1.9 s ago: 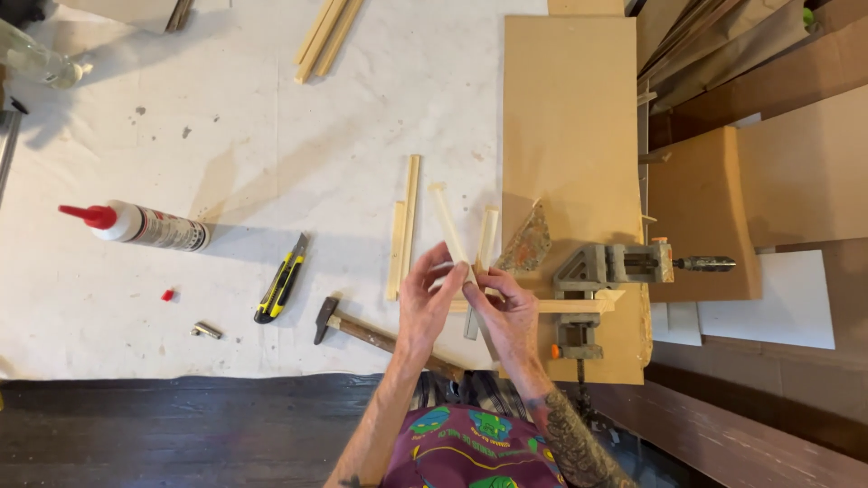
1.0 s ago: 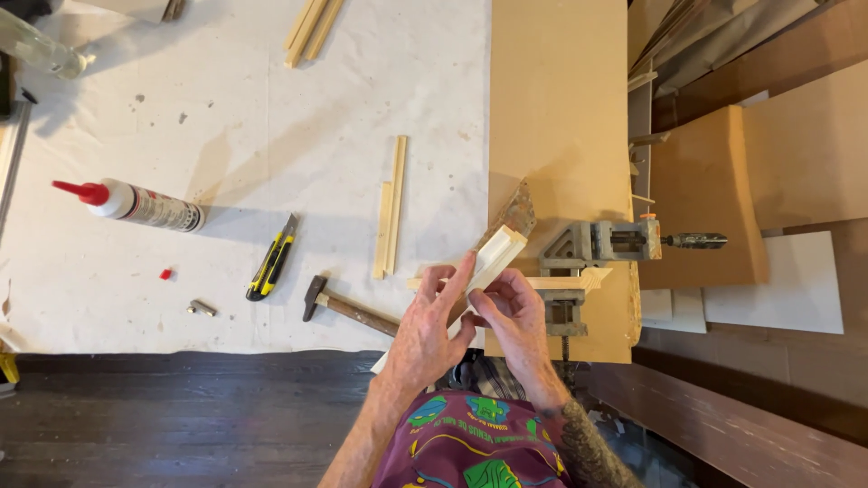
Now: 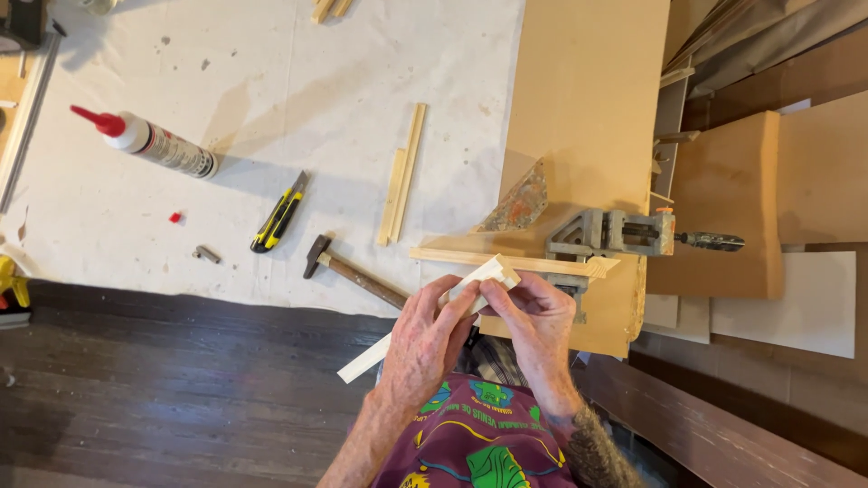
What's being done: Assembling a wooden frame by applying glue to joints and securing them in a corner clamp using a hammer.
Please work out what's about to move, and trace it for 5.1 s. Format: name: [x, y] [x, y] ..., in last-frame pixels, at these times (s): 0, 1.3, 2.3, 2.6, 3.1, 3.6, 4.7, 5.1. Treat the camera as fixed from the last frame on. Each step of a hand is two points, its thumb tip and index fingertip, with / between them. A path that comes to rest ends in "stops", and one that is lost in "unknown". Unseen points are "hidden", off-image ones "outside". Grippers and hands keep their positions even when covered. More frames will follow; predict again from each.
white glue bottle with red nozzle: [156, 145] [156, 145] [620, 218] [370, 165] [368, 171] [308, 185] stops
long mitered wooden strip: [420, 319] [131, 408] [155, 341] [181, 356] [188, 371] [206, 354] [233, 344] [223, 338]
short mitered wooden strip: [458, 314] [162, 376] [188, 331] [216, 341] [217, 358] [239, 342] [262, 331] [249, 337]
left hand: [468, 311]/[474, 284] [182, 370]/[157, 347] [211, 330]/[199, 302] [237, 341]/[221, 309] [237, 356]/[232, 328] [259, 334]/[234, 307] [284, 326]/[258, 301] [270, 344]/[261, 313]
right hand: [487, 287]/[486, 275] [221, 148]/[173, 184] [653, 145]/[641, 114] [341, 172]/[371, 133] [362, 190]/[358, 199] [268, 302]/[287, 276] [283, 293]/[298, 280] [280, 324]/[277, 284]

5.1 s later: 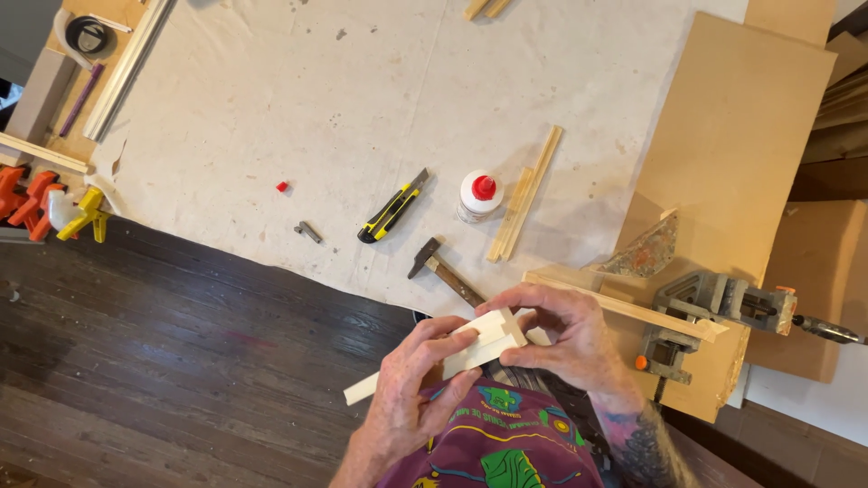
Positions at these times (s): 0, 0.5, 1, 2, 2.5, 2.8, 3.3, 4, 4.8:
white glue bottle with red nozzle: [479, 195] [479, 195] [536, 184] [624, 183] [625, 188] [630, 192] [624, 190] [495, 113] [440, 108]
long mitered wooden strip: [429, 355] [375, 358] [345, 359] [380, 339] [380, 343] [381, 345] [380, 352] [342, 359] [291, 339]
short mitered wooden strip: [457, 361] [404, 355] [376, 356] [413, 347] [413, 351] [415, 353] [413, 361] [374, 362] [322, 346]
left hand: [477, 372]/[473, 338] [445, 347]/[432, 318] [415, 339]/[404, 316] [463, 341]/[454, 312] [465, 346]/[454, 318] [466, 348]/[457, 318] [465, 358]/[456, 330] [421, 353]/[409, 327] [367, 343]/[353, 317]
right hand: [498, 356]/[489, 310] [529, 235]/[442, 243] [565, 140]/[535, 144] [643, 190]/[590, 153] [643, 190]/[592, 156] [648, 195]/[594, 160] [642, 195]/[595, 159] [485, 127]/[480, 114] [394, 182]/[373, 172]

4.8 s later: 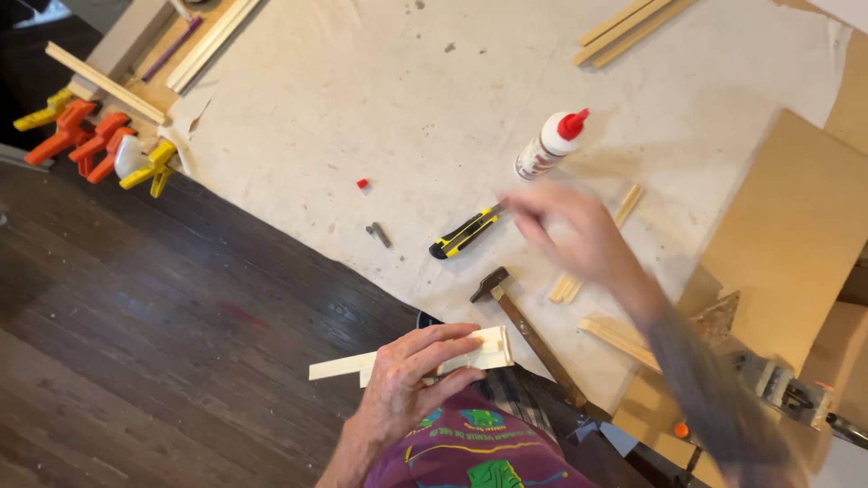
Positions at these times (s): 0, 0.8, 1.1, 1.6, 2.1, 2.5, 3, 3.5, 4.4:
long mitered wooden strip: [406, 354] [625, 448] outside outside outside outside outside outside outside
short mitered wooden strip: [437, 367] [654, 475] outside outside outside outside outside outside outside
left hand: [482, 373]/[476, 344] outside/[702, 465] outside outside outside outside outside outside outside
right hand: [521, 214]/[503, 200] outside outside outside outside outside outside outside outside

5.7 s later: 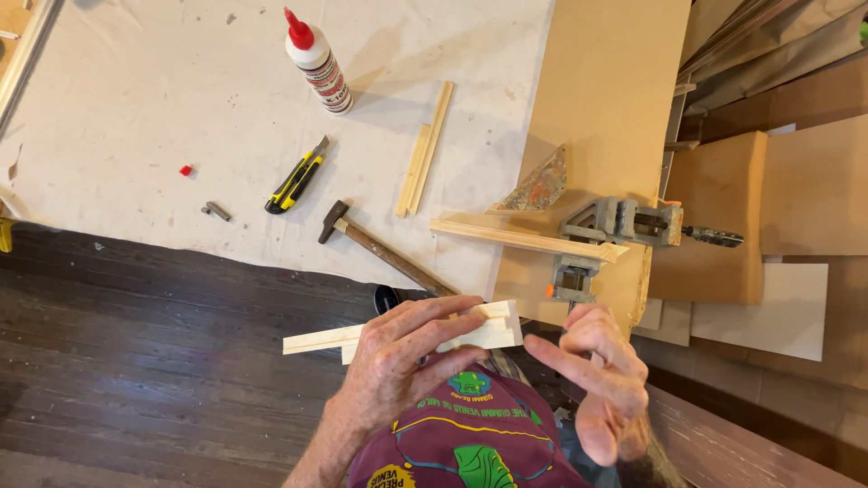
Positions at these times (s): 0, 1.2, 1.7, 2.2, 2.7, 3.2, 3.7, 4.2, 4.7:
long mitered wooden strip: [399, 328] [408, 335] [500, 313] [509, 254] [561, 240] [603, 218] [619, 158] [626, 160] [618, 160]
short mitered wooden strip: [435, 344] [441, 346] [531, 330] [535, 290] [582, 264] [621, 237] [541, 239] [555, 238] [550, 237]
left hand: [483, 354]/[480, 317] [478, 349]/[477, 320] [572, 348]/[580, 321] [590, 328]/[576, 320] [599, 288]/[595, 280] [631, 247]/[643, 245] [550, 248]/[555, 240] [554, 255]/[554, 241] [543, 257]/[554, 246]
right hand: [604, 454]/[536, 346] [489, 327]/[502, 310] [475, 394]/[464, 379] [591, 326]/[595, 251] [607, 303]/[601, 256] [622, 222]/[602, 185] [619, 177]/[636, 139] [618, 181]/[631, 147] [611, 182]/[635, 152]

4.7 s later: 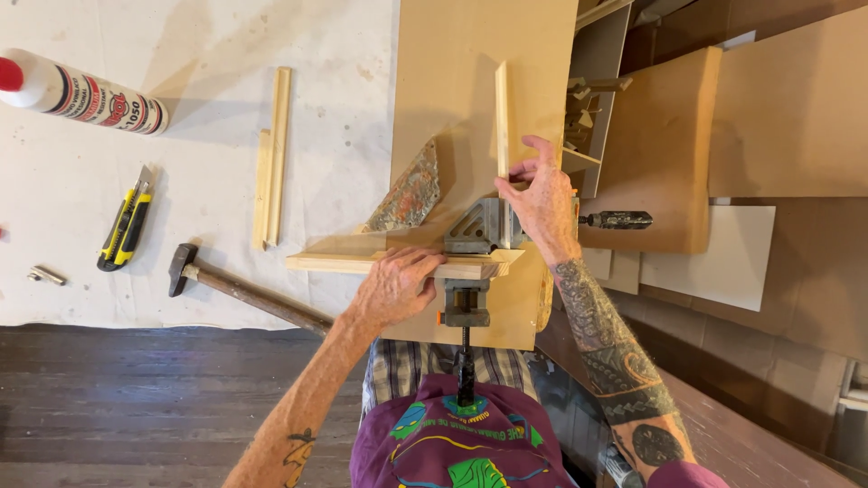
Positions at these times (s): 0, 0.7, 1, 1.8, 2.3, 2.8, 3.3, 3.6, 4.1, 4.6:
paint-stained triangular block: [411, 195] [411, 195] [411, 195] [479, 208] [482, 214] stops
left hand: [431, 280]/[443, 264] [443, 287]/[439, 261] [386, 202]/[384, 176] [455, 222]/[460, 193] [465, 231]/[465, 197] [467, 229]/[465, 195] stops
right hand: [496, 184]/[522, 143] [498, 181]/[524, 146] [502, 179]/[524, 147] [504, 174]/[525, 141] [510, 169]/[527, 142] [512, 170]/[527, 144] [513, 169]/[525, 142] stops

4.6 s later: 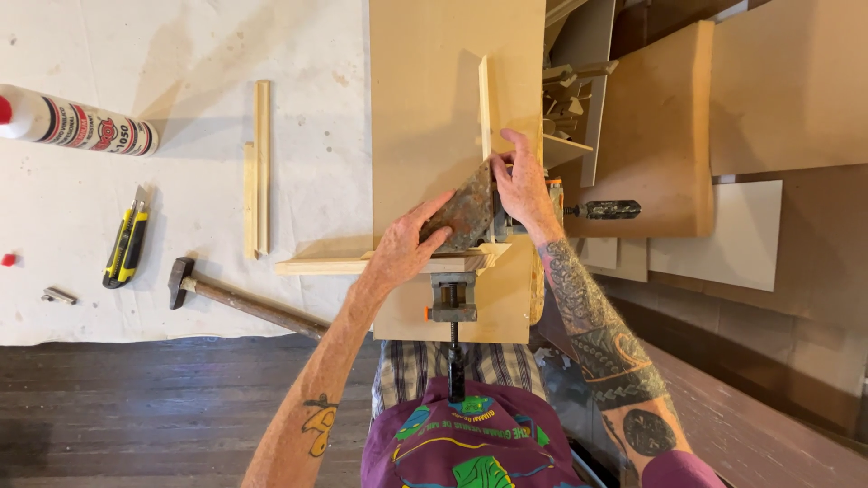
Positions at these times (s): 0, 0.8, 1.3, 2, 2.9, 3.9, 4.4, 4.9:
short mitered wooden strip: hidden [437, 259] [437, 259] [415, 260] [421, 255] stops
paint-stained triangular block: [467, 214] [452, 230] [447, 233] [464, 219] [466, 212] stops
left hand: [448, 229]/[452, 192] [392, 282]/[402, 261] [389, 276]/[401, 264] [442, 289]/[450, 274] [441, 270]/[458, 263] [456, 263]/[462, 265] [463, 271]/[464, 266] [463, 274]/[464, 268]
right hand: [493, 159]/[503, 135] [459, 265]/[430, 209] [459, 263]/[423, 215] [519, 341]/[516, 334] [443, 385]/[467, 367] [436, 386]/[463, 365] [470, 275]/[480, 271] [483, 273]/[498, 274]

